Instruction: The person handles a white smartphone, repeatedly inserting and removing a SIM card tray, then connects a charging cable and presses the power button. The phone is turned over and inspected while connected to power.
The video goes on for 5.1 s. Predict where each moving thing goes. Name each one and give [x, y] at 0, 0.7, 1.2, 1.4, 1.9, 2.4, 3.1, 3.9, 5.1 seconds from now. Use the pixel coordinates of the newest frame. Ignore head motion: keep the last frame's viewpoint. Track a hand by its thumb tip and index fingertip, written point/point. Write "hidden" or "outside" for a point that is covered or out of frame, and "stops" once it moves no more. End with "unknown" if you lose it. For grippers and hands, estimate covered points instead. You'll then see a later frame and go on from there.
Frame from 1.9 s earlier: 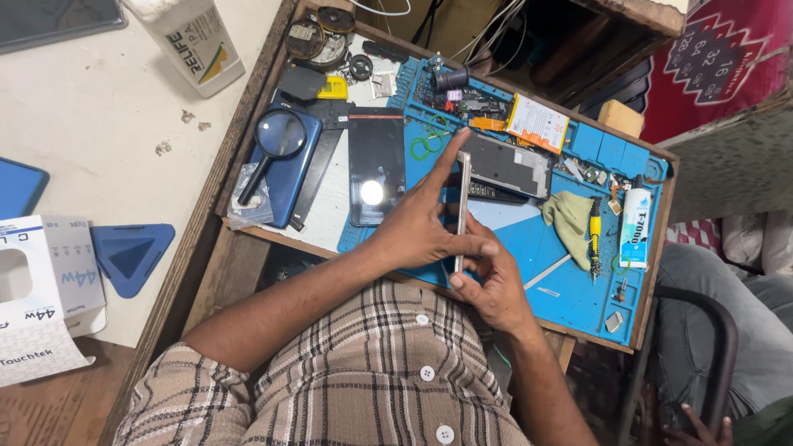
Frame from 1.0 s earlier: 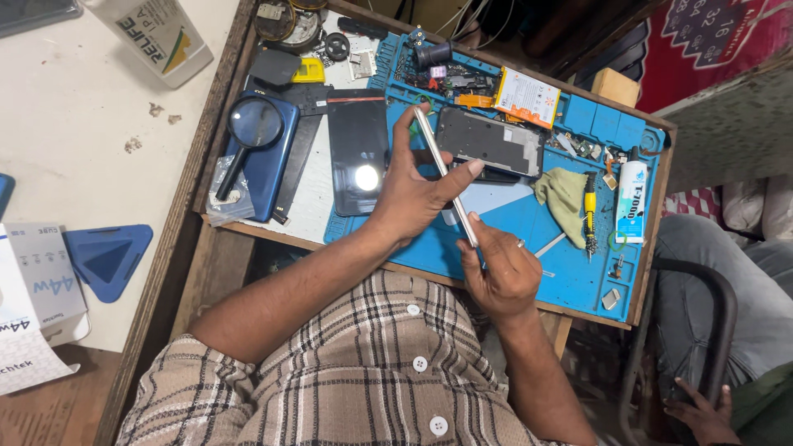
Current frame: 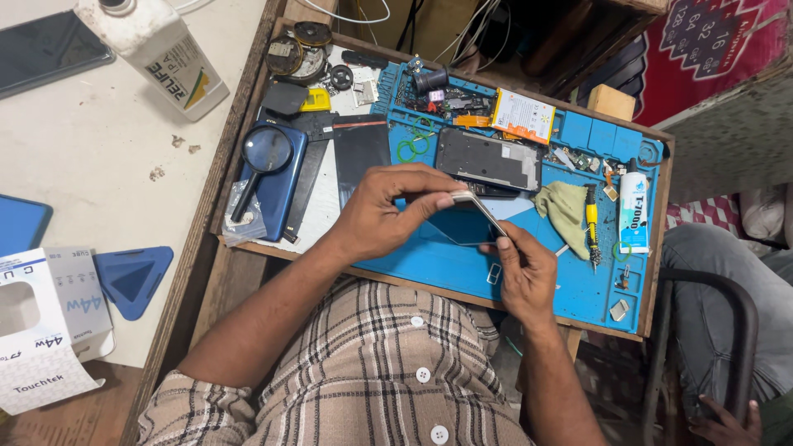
white smartphone: [463, 218] [470, 225] [476, 228] [488, 236] [495, 238] [515, 244] [486, 229] [469, 226] [491, 240]
left hand: [447, 202]/[461, 188] [461, 226]/[468, 215] [465, 226]/[475, 214] [486, 242]/[495, 233] [476, 250]/[495, 229] [501, 250]/[512, 232] [449, 229]/[456, 219] [431, 224]/[440, 213] [453, 250]/[460, 231]
right hand: [499, 238]/[492, 223] [488, 226]/[496, 216] [490, 232]/[502, 225] [501, 239]/[514, 229] [551, 235]/[555, 231] [532, 259]/[553, 237] [516, 241]/[517, 227] [500, 232]/[505, 226] [527, 244]/[528, 233]

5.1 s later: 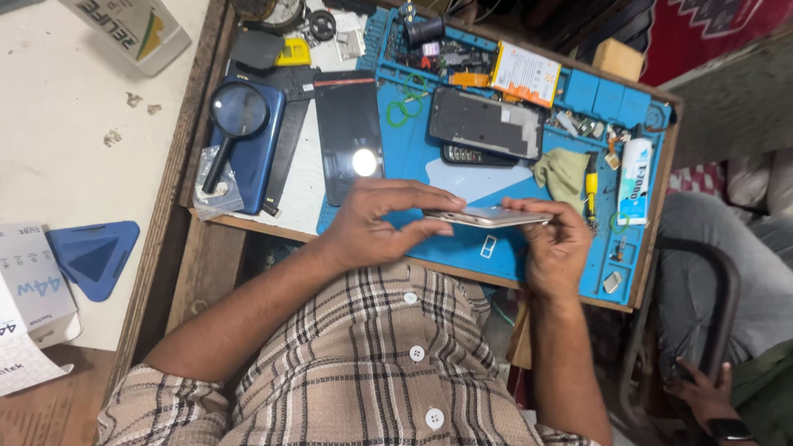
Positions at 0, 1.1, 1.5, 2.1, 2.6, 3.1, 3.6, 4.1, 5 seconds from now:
white smartphone: [488, 217] [494, 236] [498, 235] [506, 238] [501, 246] [501, 254] [496, 256] [481, 246] [508, 234]
left hand: [449, 229]/[457, 209] [488, 245]/[499, 227] [492, 243]/[500, 228] [486, 247]/[497, 232] [485, 250]/[496, 242] [500, 266]/[515, 251] [503, 270]/[516, 258] [509, 271]/[517, 258] [479, 235]/[502, 224]
right hand: [524, 219]/[526, 207] [523, 247]/[531, 237] [525, 240]/[533, 235] [547, 240]/[552, 234] [507, 266]/[518, 235] [508, 255]/[514, 236] [501, 251]/[517, 237] [505, 252]/[514, 239] [525, 249]/[537, 234]

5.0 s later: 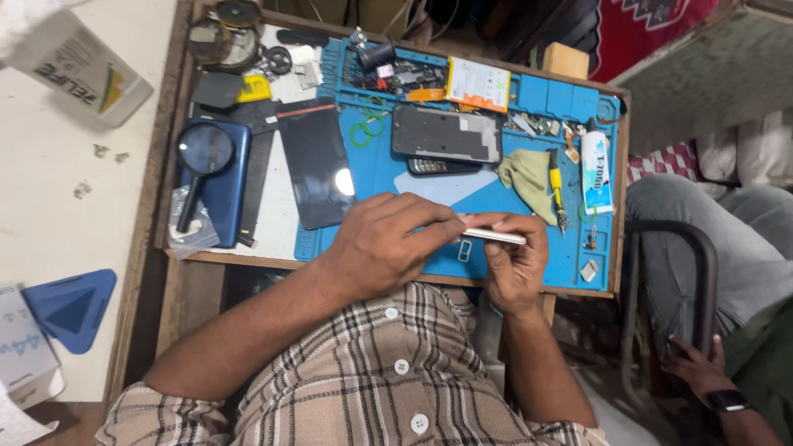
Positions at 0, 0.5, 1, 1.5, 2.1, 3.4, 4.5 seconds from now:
white smartphone: [471, 233] [437, 220] [459, 224] [438, 200] [432, 223] [405, 201] [452, 223]
SIM card tray: [465, 250] [465, 250] [465, 250] [465, 250] hidden [459, 253] [529, 225]
left hand: [440, 237]/[460, 224] [435, 255]/[447, 242] [438, 229]/[435, 218] [419, 199]/[419, 180] [428, 218]/[427, 207] [434, 218]/[450, 172] [424, 236]/[438, 223]
right hand: [491, 245]/[501, 229] [470, 240]/[489, 229] [479, 234]/[488, 222] [476, 218]/[484, 205] [453, 230]/[464, 220] [455, 265]/[465, 239] [536, 223]/[542, 216]

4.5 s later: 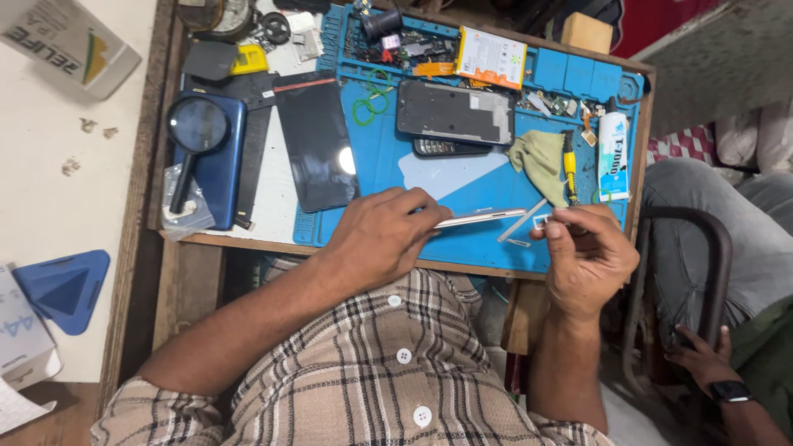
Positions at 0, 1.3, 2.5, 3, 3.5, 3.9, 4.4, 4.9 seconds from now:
SIM card tray: [543, 222] [496, 211] hidden hidden hidden hidden hidden hidden
left hand: [430, 231]/[446, 218] [434, 236]/[443, 219] [435, 237]/[445, 219] [442, 244]/[442, 232] [440, 248]/[435, 233] [430, 246]/[426, 238] [435, 237]/[431, 227] [421, 236]/[416, 221]
right hand: [552, 222]/[559, 214] [502, 208]/[507, 209] [492, 222]/[493, 215] [499, 220]/[500, 202] [499, 220]/[498, 205] [500, 222]/[499, 209] [502, 215]/[496, 205] [496, 216]/[496, 206]

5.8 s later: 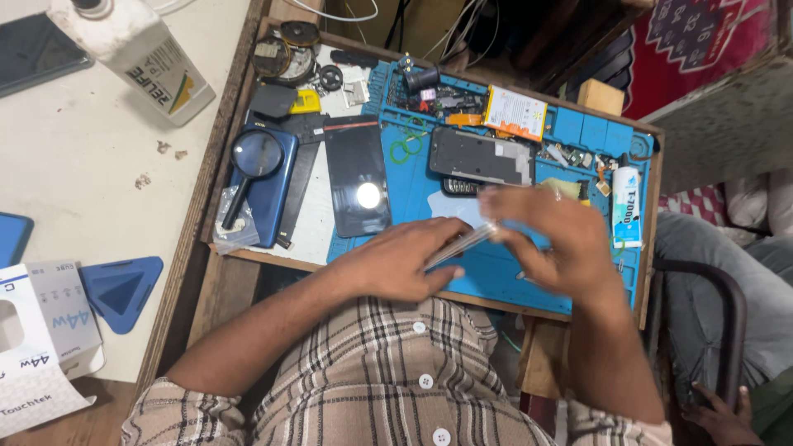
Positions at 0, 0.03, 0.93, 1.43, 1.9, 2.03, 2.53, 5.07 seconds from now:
white smartphone: [460, 245] [457, 232] [368, 131] [362, 128] [369, 146] [373, 149] [367, 143] hidden
left hand: [450, 272]/[468, 232] [452, 265]/[467, 230] [398, 146]/[412, 120] [388, 151]/[402, 123] [382, 169]/[407, 144] [385, 174]/[409, 148] [380, 159]/[405, 142] unknown
right hand: [502, 227]/[503, 201] [497, 217]/[498, 186] [476, 57]/[478, 36] outside [511, 49]/[502, 29] [519, 57]/[514, 43] [523, 53]/[523, 45] [483, 23]/[483, 20]

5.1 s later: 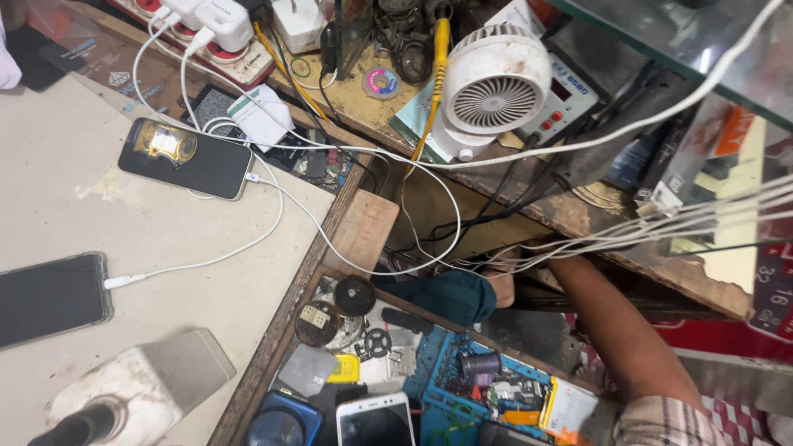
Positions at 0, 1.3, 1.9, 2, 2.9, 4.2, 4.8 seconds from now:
white charging cable: hidden [633, 402] outside outside outside outside outside
right hand: [523, 215]/[523, 208] [783, 399]/[771, 373] outside outside outside outside outside

